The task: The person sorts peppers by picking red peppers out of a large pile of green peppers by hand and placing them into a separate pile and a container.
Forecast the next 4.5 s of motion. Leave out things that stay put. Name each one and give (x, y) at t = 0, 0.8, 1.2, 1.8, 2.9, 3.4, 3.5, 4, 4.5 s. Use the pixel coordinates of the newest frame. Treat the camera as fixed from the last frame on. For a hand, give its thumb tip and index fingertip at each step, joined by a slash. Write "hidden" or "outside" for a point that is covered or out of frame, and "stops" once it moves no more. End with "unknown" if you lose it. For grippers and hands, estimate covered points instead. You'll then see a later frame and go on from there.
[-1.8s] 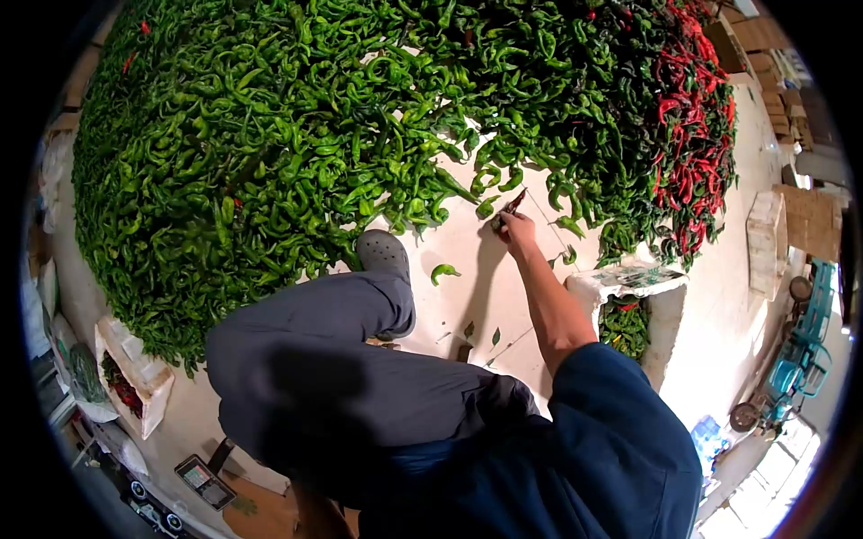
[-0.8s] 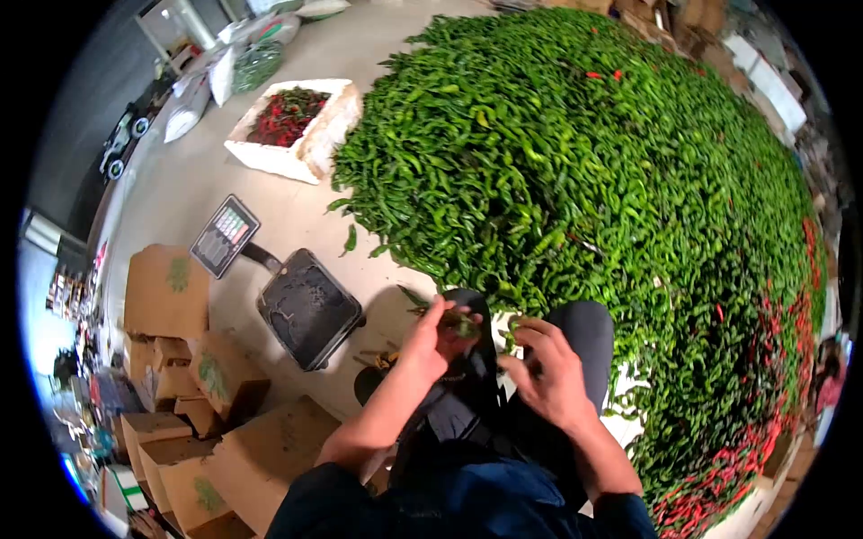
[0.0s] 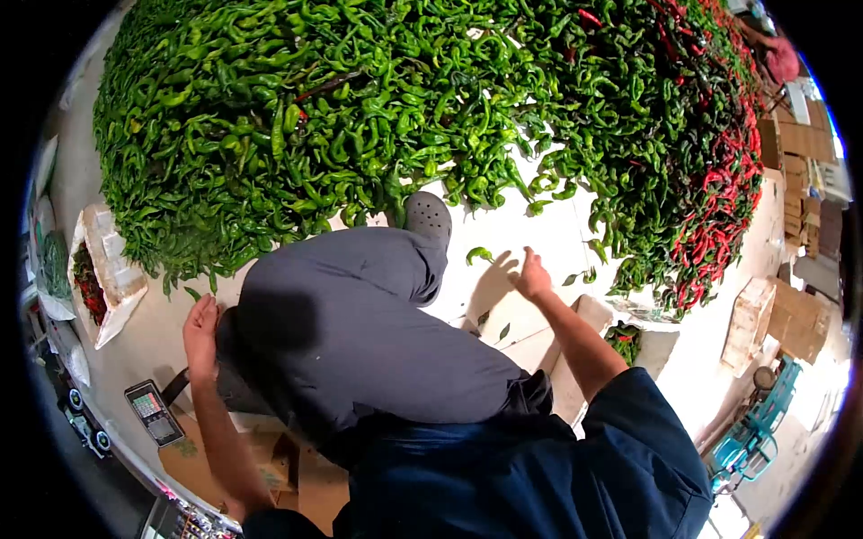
curved green pepper: (479, 253) (561, 225) (540, 175) hidden hidden hidden hidden hidden hidden
handful of green peppers: hidden (488, 182) (488, 182) (455, 125) hidden hidden hidden hidden hidden
long dark pepper: (328, 86) (328, 86) (328, 86) (328, 86) (282, 134) (288, 183) (270, 208) hidden hidden
dark glossy pepper: hidden hidden hidden hidden (329, 23) (298, 184) (281, 225) hidden hidden
folding stool with black straps: hidden hidden hidden hidden (389, 327) (389, 327) (389, 327) (399, 345) (407, 359)
left hand: (209, 306)/(210, 296) (345, 228)/(350, 220) (460, 177)/(462, 199) (427, 134)/(446, 129) (270, 158)/(268, 143) (289, 201)/(295, 185) (270, 222)/(278, 211) (81, 331)/(96, 319) (291, 390)/(298, 389)
right hand: (510, 277)/(524, 248) (563, 220)/(569, 217) (551, 171)/(556, 169) (469, 88)/(460, 97) (312, 45)/(322, 34) (288, 160)/(291, 153) (339, 141)/(342, 135) (502, 239)/(509, 233) (518, 243)/(522, 231)

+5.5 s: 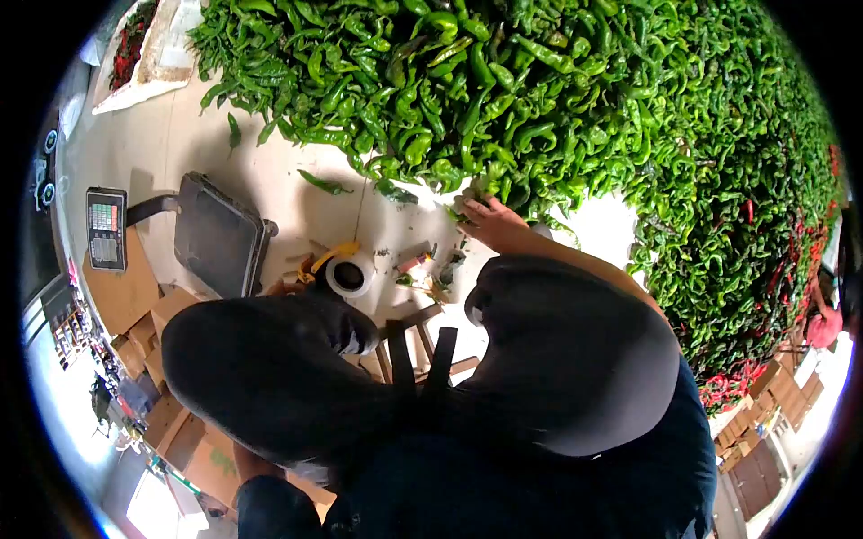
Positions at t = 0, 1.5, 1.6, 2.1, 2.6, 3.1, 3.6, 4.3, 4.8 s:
handful of green peppers: hidden hidden hidden hidden (655, 348) (682, 306) (720, 233) hidden hidden
bunch of dark ripening peppers: hidden hidden hidden hidden hidden hidden hidden (681, 214) (662, 231)
left hand: (288, 312)/(288, 312) (447, 194)/(436, 169) (562, 141)/(536, 102) (637, 347)/(631, 328) (635, 322)/(633, 315) (662, 288)/(651, 300) (673, 214)/(671, 221) (646, 282)/(640, 282) (684, 221)/(688, 219)
right hand: (478, 235)/(462, 227) (571, 393)/(569, 387) (577, 403)/(576, 395) (611, 393)/(603, 387) (623, 382)/(621, 375) (685, 322)/(682, 309) (708, 228)/(711, 214) (653, 352)/(652, 349) (669, 337)/(668, 330)

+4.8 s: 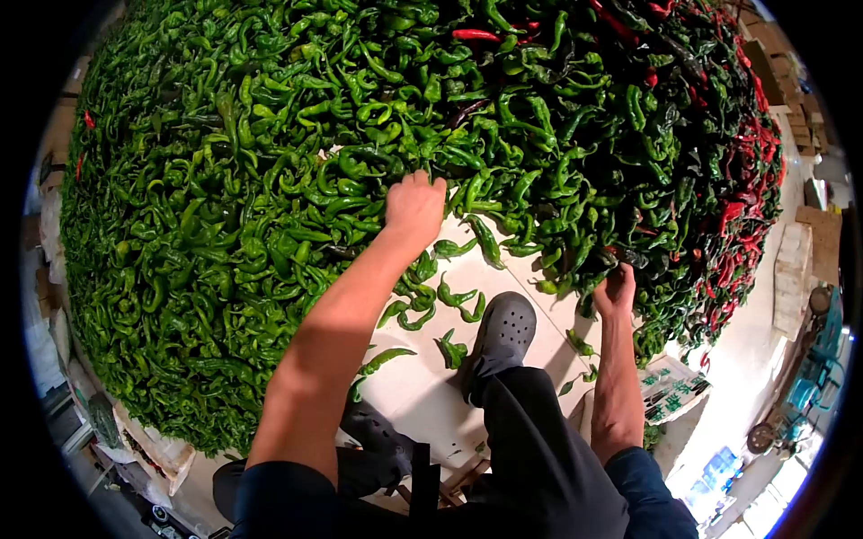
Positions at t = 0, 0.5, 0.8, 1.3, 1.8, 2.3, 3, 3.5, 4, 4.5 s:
handful of mostly green peppers: (580, 249) (476, 138) (398, 202) (358, 311) (428, 302) hidden hidden hidden hidden hidden
bunch of dark ripening peppers: (424, 251) (416, 320) (352, 353) (330, 349) (304, 356) (295, 332) (315, 402) (317, 384) stops
small bunch of red peppers: hidden hidden hidden (461, 142) (461, 142) (461, 142) (413, 256) (409, 142) (411, 229) (437, 249)
left hand: (426, 205)/(430, 191) (418, 331)/(413, 311) (359, 370)/(356, 341) (346, 354)/(340, 339) (321, 362)/(305, 353) (306, 338)/(295, 335) (294, 393)/(312, 376) (305, 382)/(325, 357) (313, 376)/(327, 355) (313, 374)/(325, 355)
right hand: (618, 258)/(609, 253) (501, 152)/(487, 154) (388, 175)/(388, 190) (339, 309)/(348, 314) (406, 346)/(417, 330) (467, 200)/(478, 178) (406, 275)/(417, 281) (402, 172)/(412, 156) (423, 229)/(424, 222) (443, 257)/(448, 256)

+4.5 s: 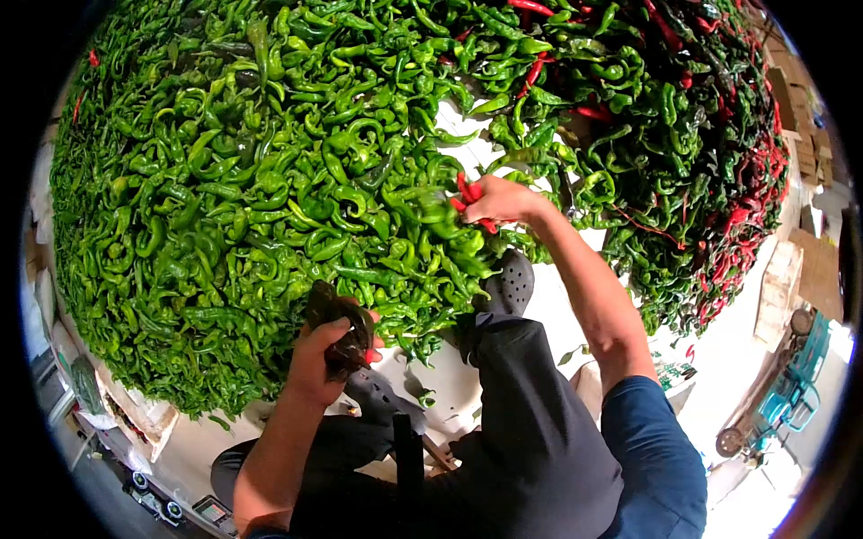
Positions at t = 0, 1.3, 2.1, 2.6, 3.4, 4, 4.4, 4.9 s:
bunch of dark ripening peppers: (341, 330) (380, 359) (388, 393) (381, 418) hidden hidden (352, 429) (413, 341)
small bunch of red peppers: (471, 202) (681, 423) (700, 401) (693, 399) (641, 437) hidden hidden hidden
left hand: (341, 323)/(352, 304) (378, 341)/(388, 320) (379, 376)/(391, 350) (370, 400)/(384, 374) (392, 426)/(416, 419) (346, 405)/(377, 381) (356, 420)/(372, 395) (417, 354)/(413, 281)
right hand: (475, 212)/(478, 212) (682, 415)/(678, 415) (720, 371)/(693, 367) (723, 361)/(685, 348) (653, 420)/(646, 420) (693, 438)/(686, 440) (654, 420)/(661, 414) (574, 224)/(577, 213)

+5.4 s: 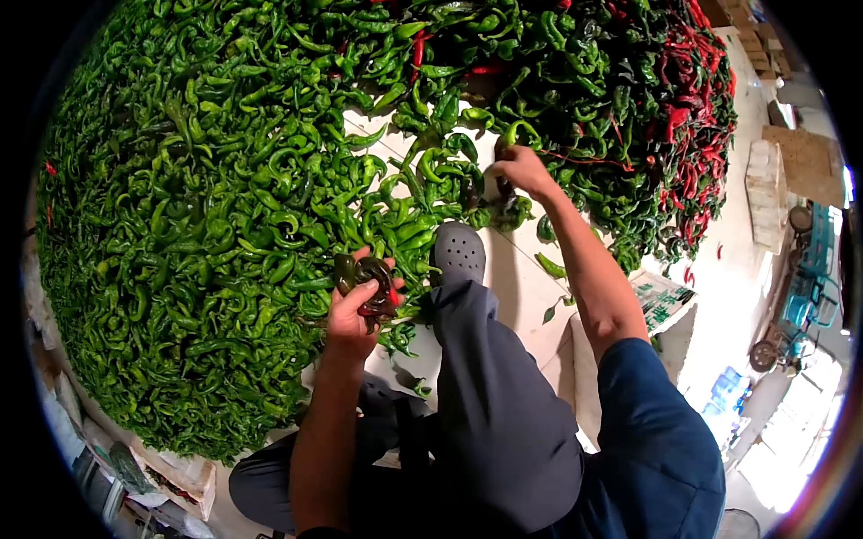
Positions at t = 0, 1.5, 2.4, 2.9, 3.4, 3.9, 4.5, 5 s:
bunch of dark ripening peppers: (367, 286) (367, 275) (389, 275) (412, 304) (270, 430) outside outside outside
pair of red peppers: hidden hidden (538, 169) (687, 332) (655, 366) hidden hidden hidden
left hand: (371, 281)/(367, 250) (366, 265)/(368, 245) (377, 261)/(385, 242) (401, 284)/(405, 252) (237, 431)/(247, 372) outside outside outside/(242, 536)
right hand: (497, 168)/(500, 165) (494, 79)/(495, 57) (548, 162)/(535, 161) (688, 334)/(684, 329) (675, 352)/(679, 347) outside outside (222, 493)/(181, 439)

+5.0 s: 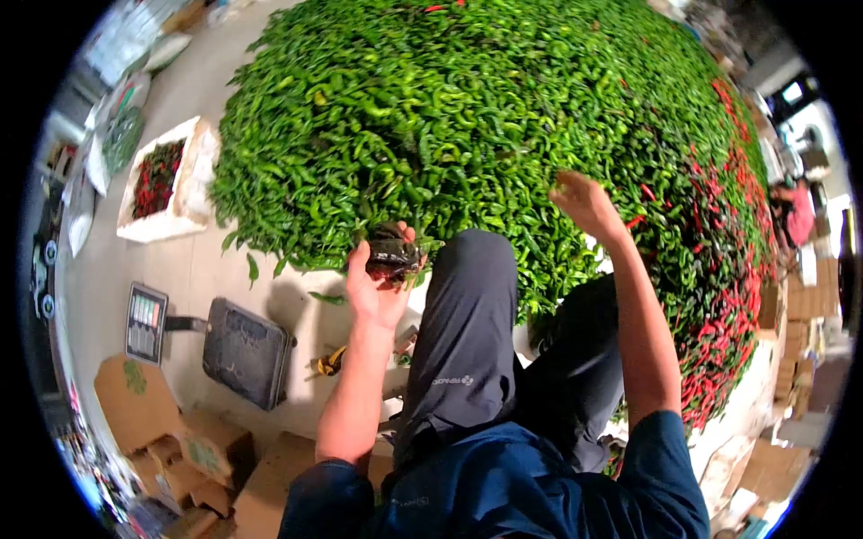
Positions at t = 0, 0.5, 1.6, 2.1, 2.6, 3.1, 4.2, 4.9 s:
bunch of dark ripening peppers: (392, 252) (359, 314) hidden hidden hidden hidden hidden hidden
slender red pepper: (634, 222) (634, 222) (634, 222) (628, 225) (636, 225) (607, 205) (579, 209) (602, 212)
bright red pepper: (647, 191) (647, 191) (647, 191) (647, 191) (647, 191) (647, 191) (573, 237) (587, 250)
short red pepper: hidden hidden hidden hidden hidden hidden (608, 239) (606, 218)
left hand: (360, 242)/(389, 225) (333, 304)/(341, 299) (561, 171)/(557, 173) (605, 239)/(601, 239) (596, 236)/(592, 239) (614, 207)/(615, 218) (592, 224)/(591, 225) (616, 228)/(612, 219)
right hand: (548, 199)/(560, 175) (551, 268)/(554, 248) (641, 288)/(637, 289) (636, 217)/(630, 226) (640, 222)/(637, 223) (616, 222)/(620, 215) (610, 228)/(607, 235) (614, 208)/(608, 219)

